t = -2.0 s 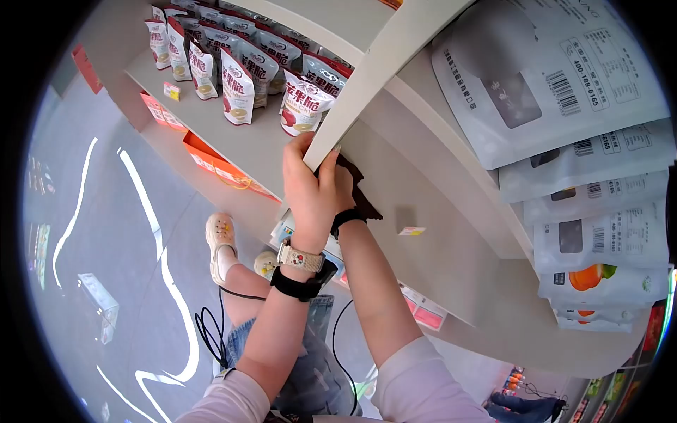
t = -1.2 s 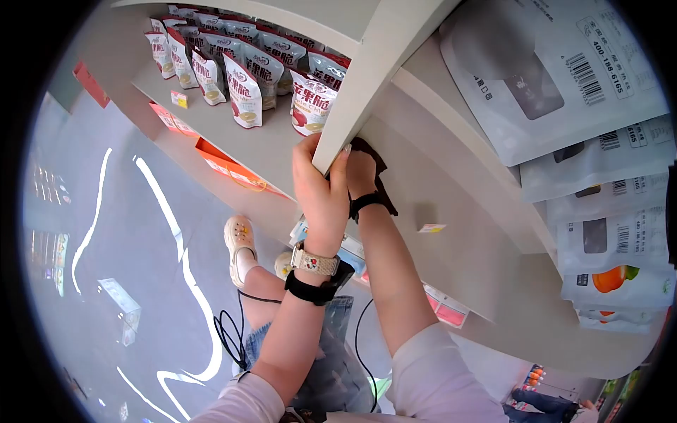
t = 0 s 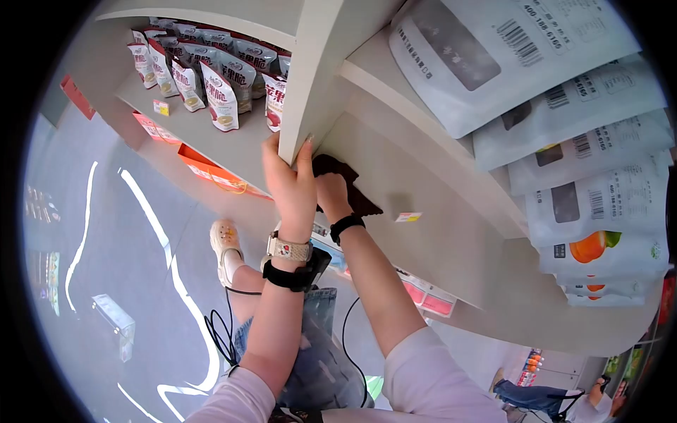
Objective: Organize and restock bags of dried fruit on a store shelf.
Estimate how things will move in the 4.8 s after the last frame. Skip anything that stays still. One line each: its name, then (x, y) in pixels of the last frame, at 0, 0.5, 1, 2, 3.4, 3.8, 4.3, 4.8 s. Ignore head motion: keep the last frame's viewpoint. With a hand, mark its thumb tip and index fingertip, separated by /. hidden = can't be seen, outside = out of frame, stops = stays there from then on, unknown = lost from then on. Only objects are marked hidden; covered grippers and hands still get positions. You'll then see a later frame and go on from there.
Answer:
dark brown cleaning cloth: (343, 183) (344, 177) (347, 155) (349, 189) (352, 206) (343, 209) (344, 183) (345, 188)
left hand: (307, 142)/(289, 134) (305, 138)/(290, 134) (312, 139)/(293, 134) (295, 150)/(287, 142) (298, 167)/(281, 158) (303, 152)/(290, 145) stops
right hand: (318, 184)/(320, 190) (312, 170)/(312, 173) (324, 150)/(325, 156) (326, 193)/(327, 197) (329, 212)/(332, 216) (339, 207)/(341, 210) (345, 173)/(348, 174) (343, 182)/(344, 185)

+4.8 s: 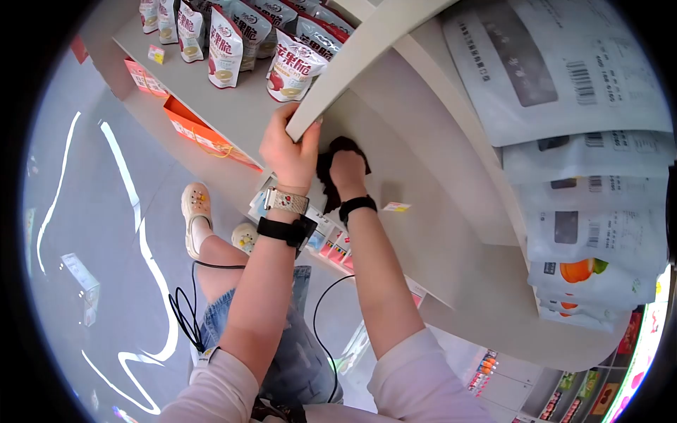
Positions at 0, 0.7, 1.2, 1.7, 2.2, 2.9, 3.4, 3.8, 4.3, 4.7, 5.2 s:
dark brown cleaning cloth: (338, 167) (338, 177) (342, 151) (337, 176) (341, 183) (349, 174) (349, 174) (350, 171) (349, 158) (355, 140) (358, 141)
right hand: (337, 160)/(337, 165) (332, 171)/(342, 177) (341, 141)/(344, 153) (332, 166)/(339, 181) (336, 170)/(346, 188) (339, 160)/(358, 170) (342, 158)/(357, 166) (346, 150)/(359, 163) (350, 139)/(354, 151) (345, 131)/(344, 143) (338, 122)/(346, 144)

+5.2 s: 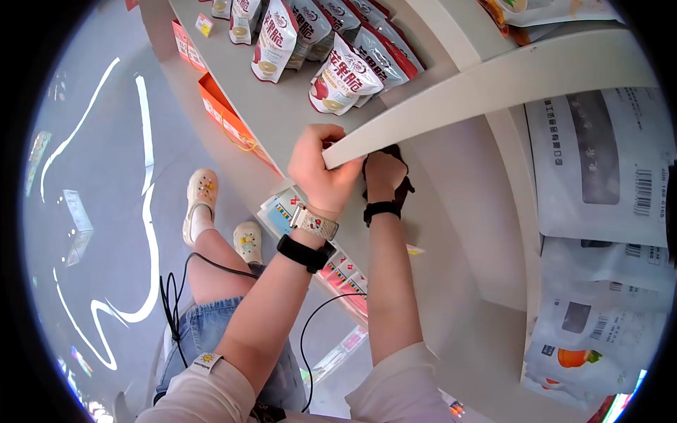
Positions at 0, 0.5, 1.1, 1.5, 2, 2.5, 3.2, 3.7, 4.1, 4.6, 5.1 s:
dark brown cleaning cloth: (389, 172) (370, 182) (387, 178) (395, 176) (370, 188) (361, 222) (375, 178) (368, 187) (370, 193) (370, 180) (368, 202)
left hand: (359, 145)/(339, 135) (356, 144)/(340, 134) (358, 143)/(337, 132) (353, 155)/(339, 136) (355, 155)/(336, 140) (346, 169)/(335, 147) (363, 161)/(324, 130) (342, 181)/(324, 128) (346, 187)/(324, 126) stops
right hand: (374, 148)/(376, 172) (347, 175)/(375, 188) (367, 151)/(366, 156) (374, 132)/(369, 138) (361, 180)/(363, 192) (345, 222)/(358, 210) (378, 159)/(376, 149) (369, 178)/(367, 172) (366, 189)/(365, 183) (377, 170)/(376, 155) (363, 195)/(366, 182)

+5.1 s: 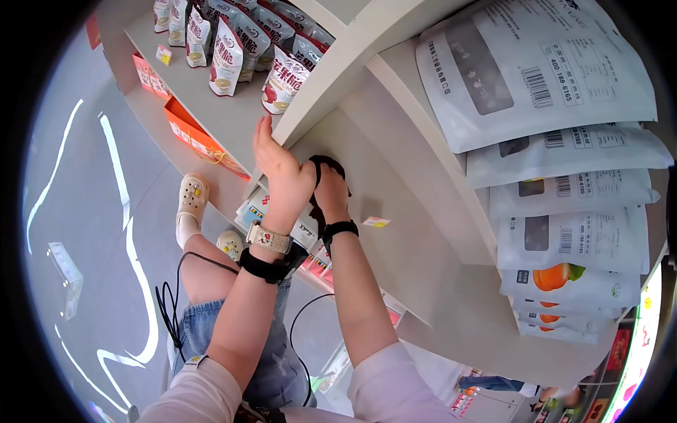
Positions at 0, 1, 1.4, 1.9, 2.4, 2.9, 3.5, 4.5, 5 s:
dark brown cleaning cloth: (328, 185) (329, 158) (328, 182) (325, 164) (322, 174) (321, 171) (320, 157) (319, 209) (322, 180)
left hand: (297, 161)/(267, 117) (301, 160)/(266, 120) (303, 159)/(271, 119) (282, 145)/(269, 116) (288, 144)/(269, 115) (286, 140)/(268, 115) (291, 139)/(268, 115) (265, 130)/(282, 121) (269, 129)/(282, 116)
right hand: (322, 180)/(323, 168) (329, 157)/(330, 144) (321, 178)/(322, 167) (325, 155)/(325, 143) (321, 169)/(320, 159) (322, 160)/(322, 152) (317, 156)/(319, 152) (320, 209)/(317, 198) (326, 171)/(325, 164)

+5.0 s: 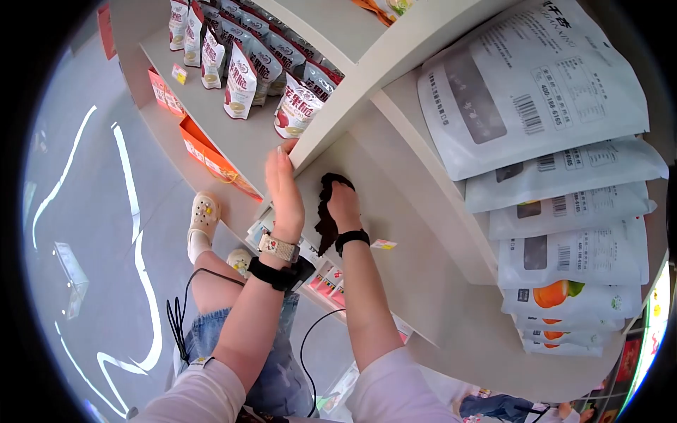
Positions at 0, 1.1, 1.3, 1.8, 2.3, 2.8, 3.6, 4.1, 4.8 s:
dark brown cleaning cloth: (331, 203) (332, 210) (337, 196) (340, 184) (335, 218) (334, 218) (332, 188) stops
right hand: (335, 195)/(334, 188) (336, 201)/(336, 194) (339, 184)/(341, 179) (347, 171)/(343, 158) (336, 213)/(329, 202) (333, 211)/(327, 201) (333, 168)/(331, 157) (325, 190)/(325, 176) (325, 176)/(328, 164)

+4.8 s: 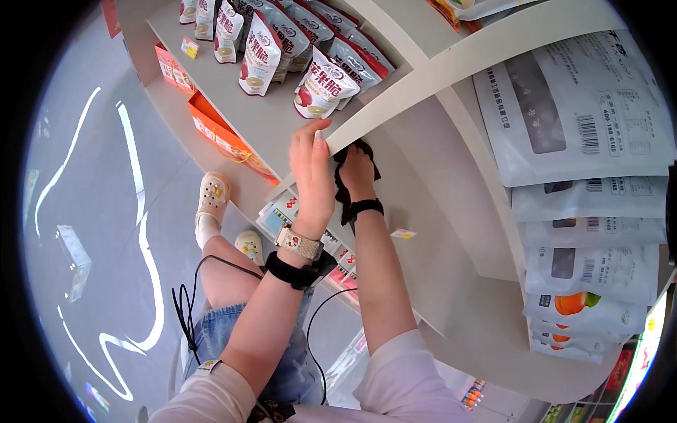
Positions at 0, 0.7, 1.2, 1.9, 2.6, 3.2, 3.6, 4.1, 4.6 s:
dark brown cleaning cloth: (351, 172) (352, 233) (340, 324) (388, 373) (422, 395) (401, 403) (384, 389) (371, 357) (347, 252)
left hand: (318, 140)/(326, 124) (212, 125)/(226, 88) unknown
right hand: (347, 160)/(350, 148) (347, 230)/(347, 219) (345, 322)/(352, 311) (387, 372)/(406, 369) (419, 396)/(437, 392) (409, 397)/(425, 398) (381, 383)/(387, 382) (373, 343)/(378, 343) (351, 248)/(352, 251)

